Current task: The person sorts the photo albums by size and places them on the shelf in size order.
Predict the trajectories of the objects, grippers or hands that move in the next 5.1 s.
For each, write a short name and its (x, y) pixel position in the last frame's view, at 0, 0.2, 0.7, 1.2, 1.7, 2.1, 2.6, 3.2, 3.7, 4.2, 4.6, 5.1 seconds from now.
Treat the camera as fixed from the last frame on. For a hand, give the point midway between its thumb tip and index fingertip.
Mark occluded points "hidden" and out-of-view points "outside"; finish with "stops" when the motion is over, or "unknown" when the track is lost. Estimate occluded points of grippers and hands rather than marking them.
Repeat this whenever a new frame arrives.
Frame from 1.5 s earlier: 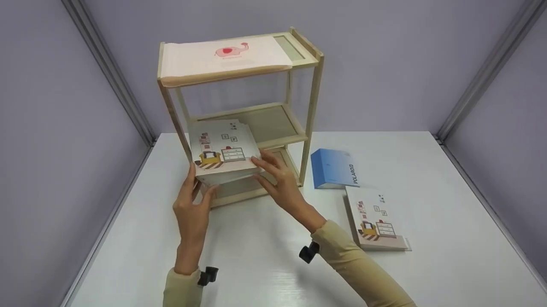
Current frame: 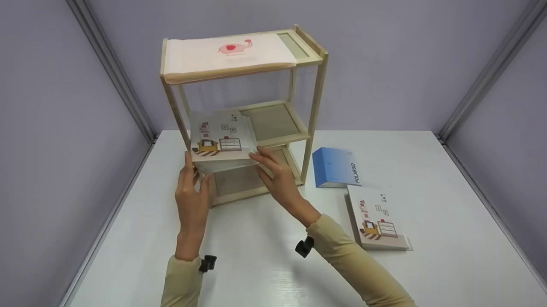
left hand: (201, 162) (201, 162) (200, 160) (200, 158) (199, 157) (199, 156) (201, 158) (204, 163) (206, 167) (212, 170) (219, 174) (233, 175)
right hand: (254, 160) (253, 160) (252, 159) (251, 160) (249, 160) (249, 160) (250, 161) (254, 165) (264, 166) (272, 167) (277, 169) (281, 171)

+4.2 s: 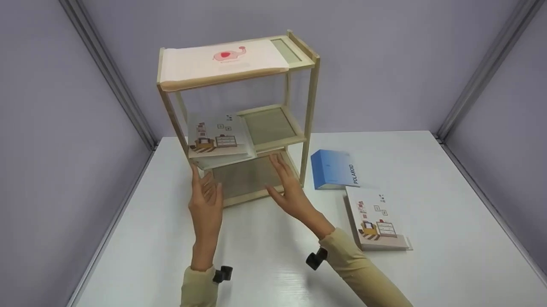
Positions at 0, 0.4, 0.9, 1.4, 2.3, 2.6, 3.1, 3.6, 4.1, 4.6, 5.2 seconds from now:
left hand: (210, 174) (217, 177) (231, 179) (247, 181) (262, 184) (267, 187) (276, 190) (286, 195) (293, 198) (299, 201) (306, 206)
right hand: (269, 169) (274, 171) (278, 173) (283, 175) (297, 176) (304, 177) (313, 181) (318, 183) (324, 184) (329, 186) (340, 187)

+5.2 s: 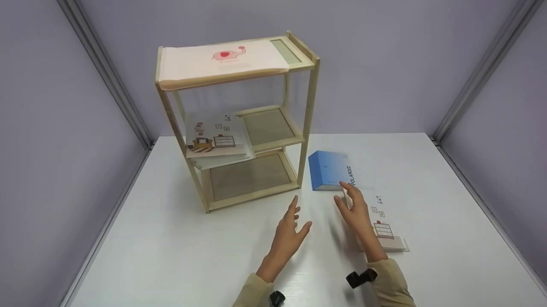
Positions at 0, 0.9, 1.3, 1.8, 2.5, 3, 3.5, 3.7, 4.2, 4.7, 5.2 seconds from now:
left hand: (304, 207) (314, 214) (323, 217) (334, 221) (344, 227) (348, 228) (351, 231) (355, 231) (359, 233) (358, 232) (355, 230)
right hand: (338, 188) (351, 193) (360, 196) (371, 200) (383, 207) (386, 209) (386, 213) stops

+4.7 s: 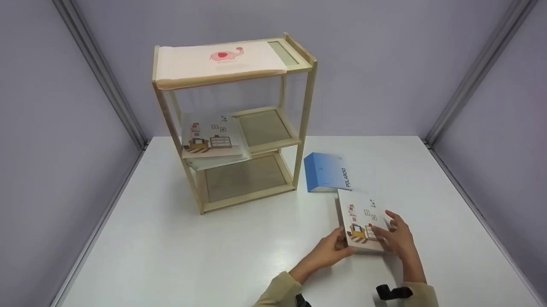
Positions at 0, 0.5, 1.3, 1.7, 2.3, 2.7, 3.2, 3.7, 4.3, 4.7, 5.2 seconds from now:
white illustrated photo album: (364, 221) (364, 222) (363, 222) (364, 223) (360, 221) (358, 218) (355, 212) (353, 208) (350, 205) (347, 204) (345, 202)
left hand: (353, 234) (350, 232) (347, 228) (348, 230) (345, 229) (343, 228) (340, 224) (335, 222) (330, 219) stops
right hand: (379, 218) (379, 217) (382, 219) (381, 221) (377, 221) (376, 220) (372, 219) (369, 218) (366, 217) stops

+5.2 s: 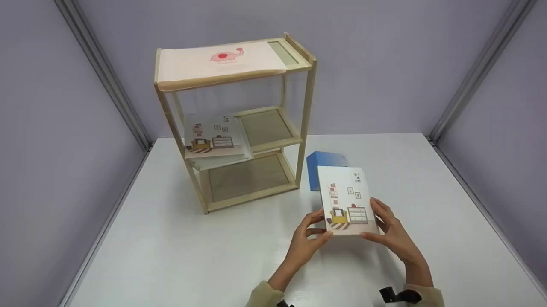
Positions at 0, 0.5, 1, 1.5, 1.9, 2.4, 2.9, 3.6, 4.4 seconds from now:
white illustrated photo album: (347, 200) (343, 198) (337, 195) (332, 192) (326, 188) (321, 185) (315, 181) (306, 177) (296, 174)
left hand: (328, 218) (325, 217) (319, 215) (314, 213) (308, 210) (303, 207) (297, 205) (287, 204) (277, 203)
right hand: (365, 213) (361, 211) (356, 208) (352, 205) (347, 202) (341, 198) (337, 196) (329, 193) (320, 191)

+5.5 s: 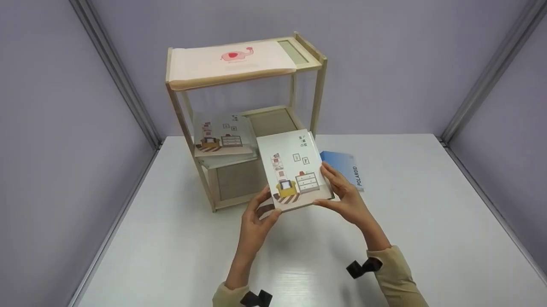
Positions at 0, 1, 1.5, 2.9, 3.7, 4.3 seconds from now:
white illustrated photo album: (294, 169) (291, 164) (290, 161) (287, 152) (284, 147) (283, 144)
left hand: (275, 196) (275, 188) (275, 186) (274, 178) (271, 172) (270, 169)
right hand: (319, 183) (317, 178) (317, 177) (317, 172) (316, 168) (315, 165)

